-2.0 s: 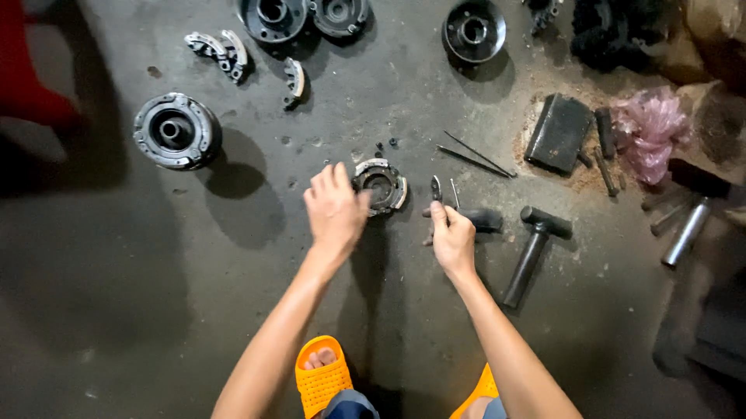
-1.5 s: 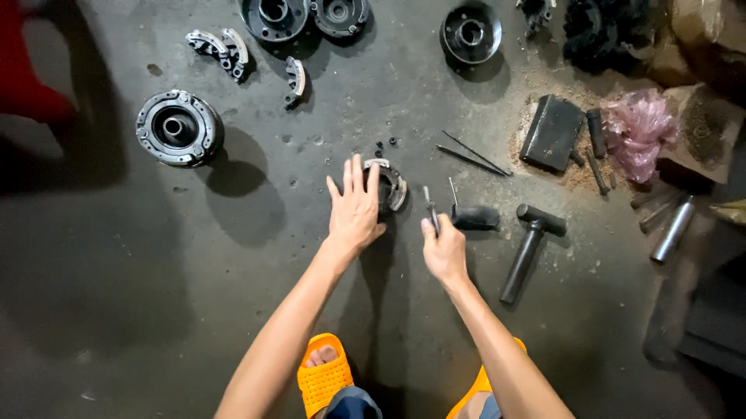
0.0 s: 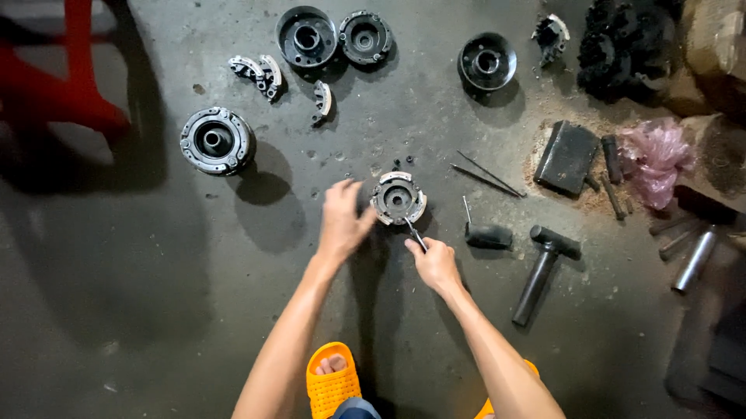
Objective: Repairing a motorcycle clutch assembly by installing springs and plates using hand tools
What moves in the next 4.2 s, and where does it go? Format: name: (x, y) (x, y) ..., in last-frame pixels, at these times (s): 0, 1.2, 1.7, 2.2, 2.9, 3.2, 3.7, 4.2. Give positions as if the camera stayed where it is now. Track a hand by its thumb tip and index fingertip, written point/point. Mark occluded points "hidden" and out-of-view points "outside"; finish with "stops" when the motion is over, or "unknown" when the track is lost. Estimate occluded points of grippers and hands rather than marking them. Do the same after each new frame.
left hand: (373, 211)/(363, 185) (331, 202)/(335, 198) (364, 214)/(357, 208) (364, 210)/(361, 208) (395, 219)/(389, 214) (397, 226)/(392, 213) (398, 229)/(396, 211) (401, 228)/(400, 215)

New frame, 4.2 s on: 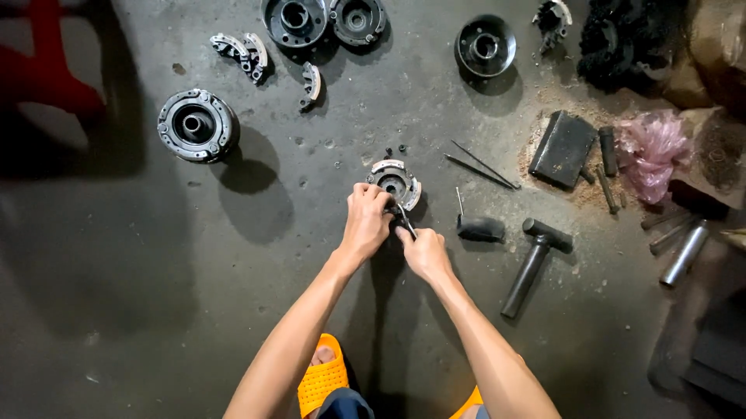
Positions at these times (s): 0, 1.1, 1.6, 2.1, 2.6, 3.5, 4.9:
pliers: (408, 223) (415, 224) (421, 225) (416, 225) (409, 227) (405, 213) (377, 205)
left hand: (393, 219)/(392, 206) (378, 213)/(384, 207) (376, 209)/(382, 206) (380, 207)/(380, 207) (379, 212)/(382, 207) (334, 169)/(331, 161) (365, 198)/(367, 194)
right hand: (402, 232)/(407, 253) (407, 212)/(417, 230) (406, 215)/(429, 209) (404, 213)/(425, 213) (403, 215)/(422, 222) (398, 213)/(402, 212) (379, 213)/(387, 238)

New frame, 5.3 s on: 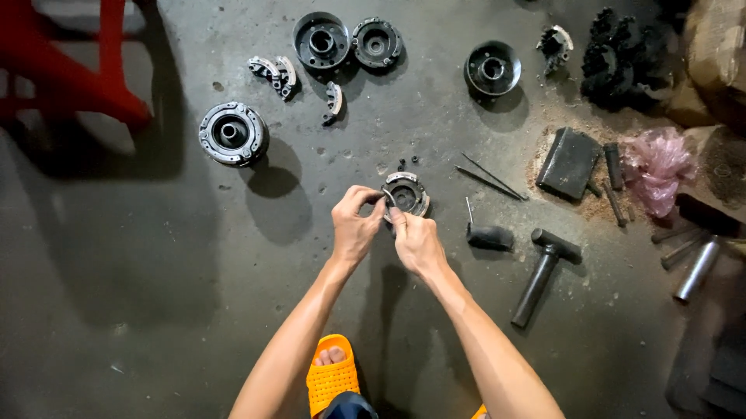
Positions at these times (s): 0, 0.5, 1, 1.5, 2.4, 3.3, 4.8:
pliers: (393, 205) (420, 220) (468, 226) (430, 247) (422, 236) stops
left hand: (383, 198)/(383, 197) (343, 206)/(344, 204) (418, 218)/(400, 174) (403, 223)/(399, 175) (342, 204)/(339, 198) (396, 208)/(394, 203) (404, 227)/(403, 214)
right hand: (398, 210)/(399, 241) (422, 219)/(414, 244) (457, 234)/(460, 247) (430, 258)/(432, 274) (416, 243)/(421, 262) (415, 245)/(417, 261) (420, 247)/(432, 264)

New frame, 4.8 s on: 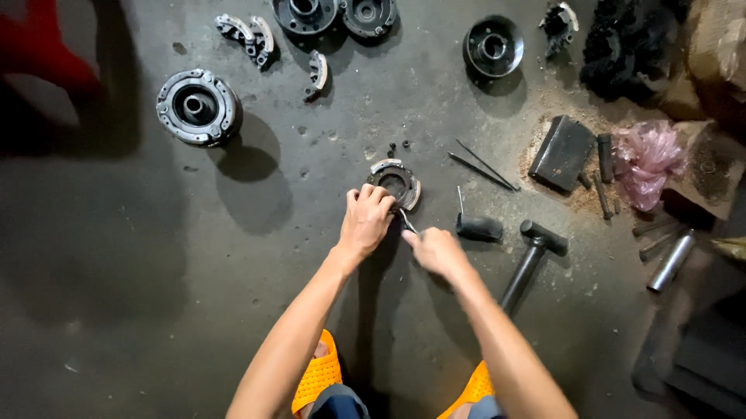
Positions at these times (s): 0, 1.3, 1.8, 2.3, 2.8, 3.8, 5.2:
clutch plate with three pale shoes: (393, 187) (390, 184) (391, 182) (390, 182) (391, 183) (390, 188) (503, 40)
pliers: (409, 226) (422, 228) (423, 226) (421, 229) (412, 223) hidden (423, 249)
left hand: (391, 216)/(391, 202) (382, 206)/(386, 206) (382, 206)/(387, 205) (385, 208)/(388, 206) (377, 209)/(382, 206) (347, 216)/(345, 175) (336, 232)/(332, 179)
right hand: (408, 238)/(419, 255) (415, 221)/(425, 227) (411, 215)/(425, 217) (409, 214)/(425, 216) (407, 224)/(419, 235) (371, 222)/(395, 168) (405, 144)/(403, 106)

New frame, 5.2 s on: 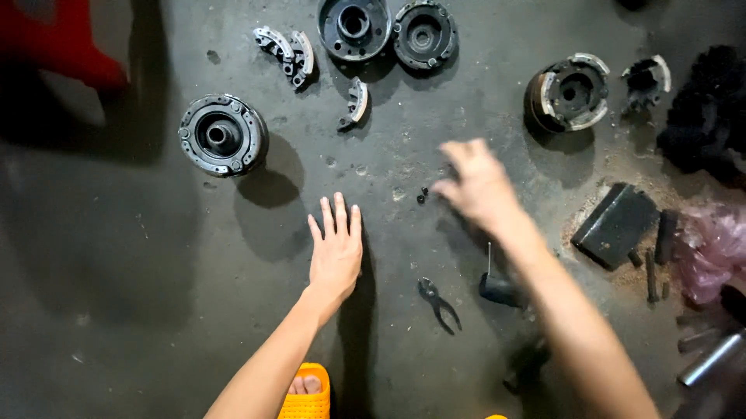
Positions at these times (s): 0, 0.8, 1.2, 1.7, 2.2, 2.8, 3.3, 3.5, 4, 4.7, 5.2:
black-handled screwdriver: (498, 290) (498, 290) (498, 290) hidden hidden (496, 272) (436, 253) (433, 252) (436, 243) (438, 230) (463, 248)
round black clutch plate: (423, 36) (423, 36) (423, 36) (417, 113) (402, 202) (401, 214) (400, 234) (400, 234) (402, 234) stops
bunch of small black rubber dampers: (423, 194) (511, 151) (509, 158) stops
left hand: (349, 264)/(353, 210) (351, 275)/(352, 209) (350, 245)/(354, 209) (352, 236)/(356, 209) (354, 273)/(356, 206) (400, 246)/(393, 192) (392, 268)/(401, 214) (392, 266)/(401, 214) (404, 255)/(403, 213) (413, 220)/(410, 220) (411, 223)/(410, 215)
right hand: (437, 191)/(442, 150) (507, 161)/(511, 148) (445, 119)/(441, 76) (414, 150)/(407, 138) (464, 271)/(479, 236) (490, 289)/(500, 267) (426, 253)/(424, 235) (429, 249)/(423, 235) (431, 243)/(426, 231) (431, 235)/(433, 231) (440, 238)/(446, 233)

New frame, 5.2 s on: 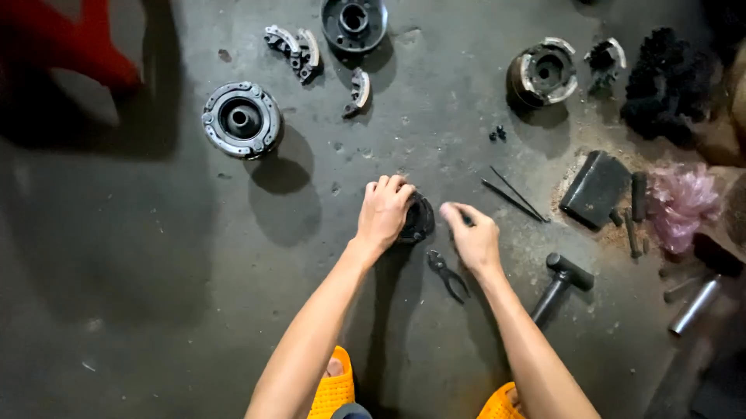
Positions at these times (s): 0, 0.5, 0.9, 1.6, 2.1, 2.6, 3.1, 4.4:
black-handled screwdriver: (465, 218) (449, 223) (451, 223) (456, 233) (445, 229) (444, 228) (441, 215) (442, 215)
left hand: (414, 201)/(412, 194) (413, 199)/(410, 201) (377, 179)/(381, 166) (409, 242)/(397, 189) (410, 243)/(398, 190) (409, 240)/(398, 189) (420, 208)/(408, 193) (422, 203)/(414, 194)
right hand: (444, 209)/(447, 207) (445, 228)/(443, 227) (445, 228)/(442, 230) (449, 230)/(450, 219) (438, 223)/(437, 218) (438, 222)/(436, 212) (451, 218)/(435, 202) (442, 215)/(438, 208)

